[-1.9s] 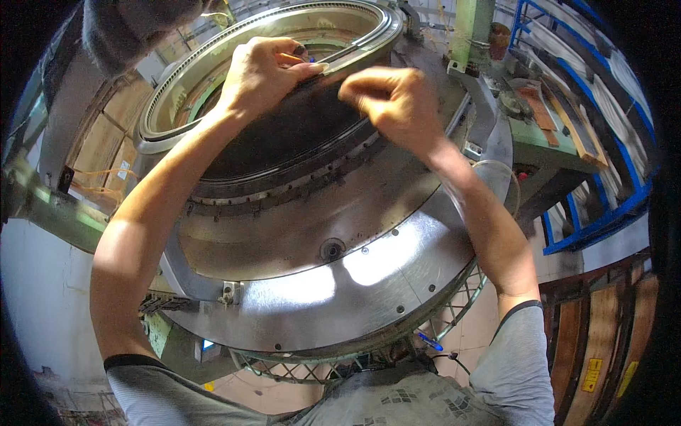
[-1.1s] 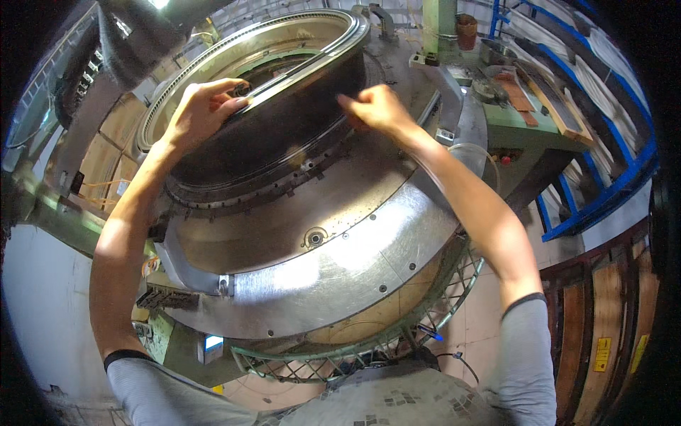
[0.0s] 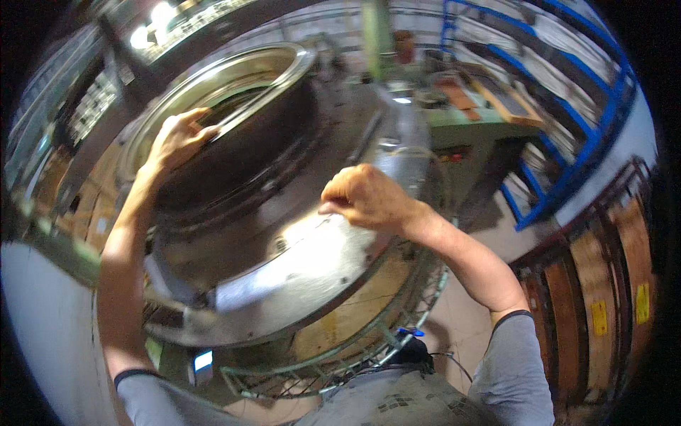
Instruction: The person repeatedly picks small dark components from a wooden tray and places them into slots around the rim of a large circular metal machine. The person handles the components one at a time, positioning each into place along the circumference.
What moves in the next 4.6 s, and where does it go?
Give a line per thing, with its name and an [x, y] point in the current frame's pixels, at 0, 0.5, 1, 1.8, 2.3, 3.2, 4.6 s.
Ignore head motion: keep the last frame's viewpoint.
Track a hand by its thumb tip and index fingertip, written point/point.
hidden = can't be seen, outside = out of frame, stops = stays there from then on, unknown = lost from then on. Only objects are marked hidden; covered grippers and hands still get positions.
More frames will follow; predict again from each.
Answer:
stack of small dark metal plates: hidden hidden hidden hidden [520, 114] [524, 110] [296, 222]
left hand: [214, 129]/[207, 111] [198, 117]/[192, 97] [412, 164]/[404, 152] [432, 194]/[428, 180] [442, 200]/[438, 188] [451, 200]/[449, 190] [306, 224]/[288, 212]
right hand: [322, 210]/[328, 201] [507, 133]/[506, 131] [526, 116]/[523, 110] [527, 115]/[525, 113] [526, 115]/[524, 113] [528, 106]/[525, 103] [312, 219]/[305, 212]

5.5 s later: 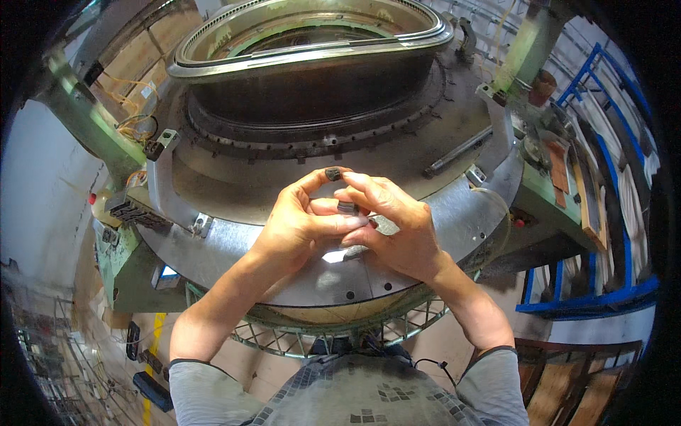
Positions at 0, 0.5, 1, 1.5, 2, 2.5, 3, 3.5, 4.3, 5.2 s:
stack of small dark metal plates: [347, 207] [347, 186] [345, 192] [352, 194] [349, 198] [352, 199] hidden hidden [362, 52] [364, 52]
left hand: [353, 220]/[349, 174] [352, 198]/[347, 161] [351, 205]/[338, 150] [336, 192]/[339, 152] [338, 181]/[339, 160] [344, 193]/[338, 165] [342, 188]/[335, 176] [362, 57]/[357, 49] [335, 38]/[340, 36] [335, 39]/[343, 37]
right hand: [343, 236]/[347, 176] [342, 203]/[332, 152] [342, 231]/[337, 177] [342, 220]/[341, 178] [340, 224]/[337, 182] [343, 214]/[342, 178] [344, 184]/[338, 166] [360, 49]/[352, 34] [350, 47]/[344, 41] [351, 45]/[346, 41]

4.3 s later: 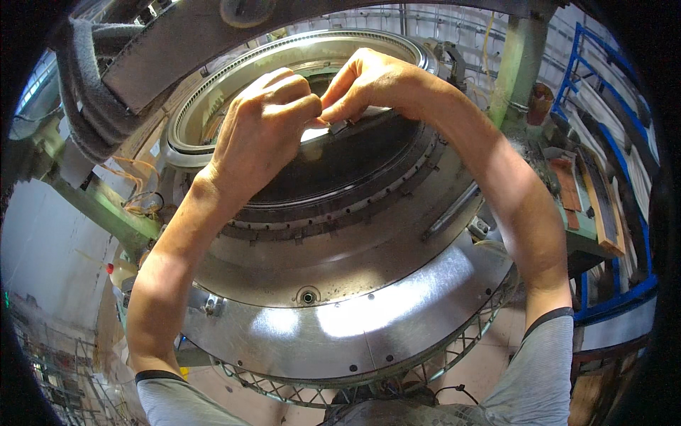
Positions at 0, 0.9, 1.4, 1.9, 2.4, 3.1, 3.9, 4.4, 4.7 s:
stack of small dark metal plates: [337, 126] [340, 125] [346, 124] [349, 122] [358, 119] [361, 119] [365, 113] [370, 110] [370, 109]
left hand: [306, 117]/[308, 116] [307, 115]/[313, 114] [319, 120]/[324, 115] [327, 120]/[333, 115] [339, 117]/[349, 110] [349, 112]/[353, 106] [357, 106]/[376, 95] [362, 107]/[382, 96] [359, 105]/[382, 93]
right hand: [324, 122]/[319, 113] [325, 120]/[321, 112] [337, 116]/[328, 110] [342, 112]/[334, 107] [355, 107]/[343, 103] [360, 106]/[346, 101] [364, 99]/[355, 97] [362, 96]/[361, 96] [361, 94]/[361, 96]

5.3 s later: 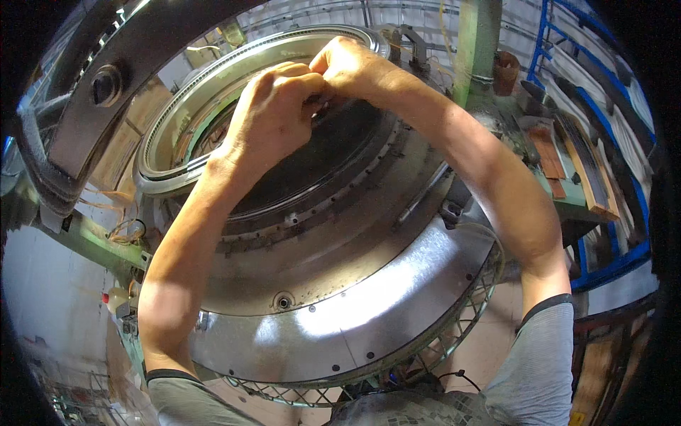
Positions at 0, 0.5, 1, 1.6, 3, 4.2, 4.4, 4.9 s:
stack of small dark metal plates: [320, 104] [288, 121] [273, 129] [289, 124] hidden hidden hidden hidden
left hand: [312, 103]/[318, 93] [279, 116]/[271, 90] [263, 125]/[260, 110] [282, 124]/[273, 105] [285, 117]/[279, 102] [289, 116]/[272, 97] [237, 146]/[225, 124] [254, 115]/[253, 92]
right hand: [315, 92]/[312, 90] [302, 135]/[299, 118] [283, 145]/[289, 132] [303, 131]/[301, 118] [300, 132]/[298, 118] [403, 196]/[406, 190] [481, 260]/[485, 256] [560, 283]/[562, 278]

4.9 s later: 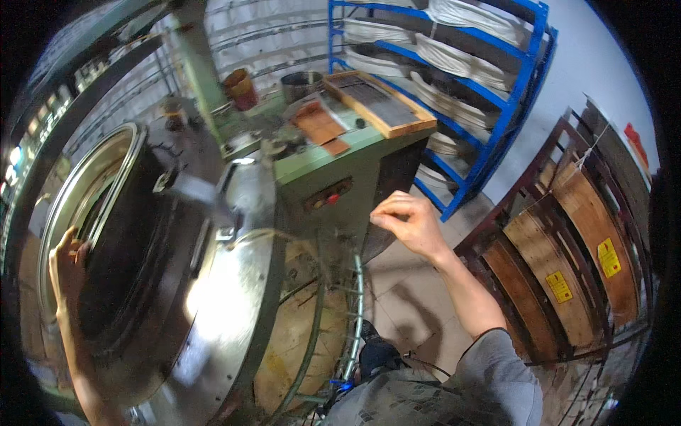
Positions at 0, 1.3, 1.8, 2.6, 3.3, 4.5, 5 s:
stack of small dark metal plates: hidden hidden hidden [406, 114] [408, 110] [343, 156] [192, 322]
left hand: [83, 243]/[76, 225] [216, 224]/[214, 197] [262, 217]/[262, 195] [307, 216]/[304, 198] [314, 219]/[308, 205] [329, 167]/[322, 160] [180, 328]/[184, 321]
right hand: [374, 221]/[376, 216] [414, 114]/[410, 113] [413, 115]/[412, 111] [413, 113]/[411, 111] [414, 112]/[412, 109] [351, 153]/[347, 145] [199, 325]/[185, 317]

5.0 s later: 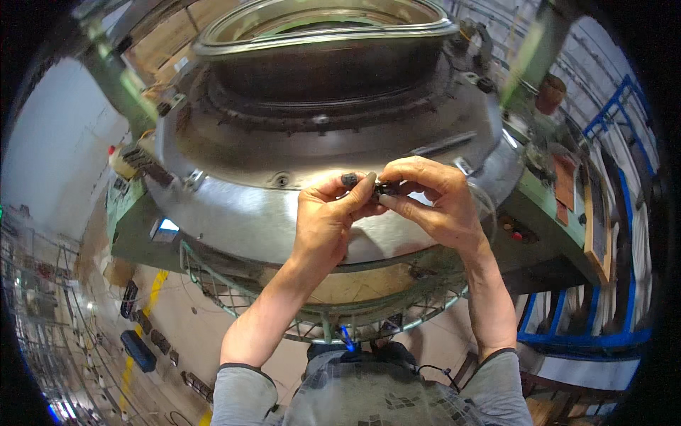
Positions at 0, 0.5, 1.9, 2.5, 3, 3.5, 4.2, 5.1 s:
stack of small dark metal plates: [383, 190] [315, 141] [321, 135] [324, 136] [322, 139] [325, 146] [326, 142] hidden
left hand: [365, 179]/[374, 179] [307, 145]/[310, 133] [323, 139]/[321, 117] [322, 145]/[323, 121] [324, 148]/[326, 117] [326, 151]/[327, 126] [311, 117]/[325, 118] [317, 139]/[313, 135]
right hand: [387, 198]/[385, 179] [324, 142]/[320, 136] [327, 155]/[326, 127] [322, 158]/[314, 118] [320, 159]/[312, 119] [317, 166]/[312, 130] [315, 161]/[317, 127] [318, 137]/[318, 124]

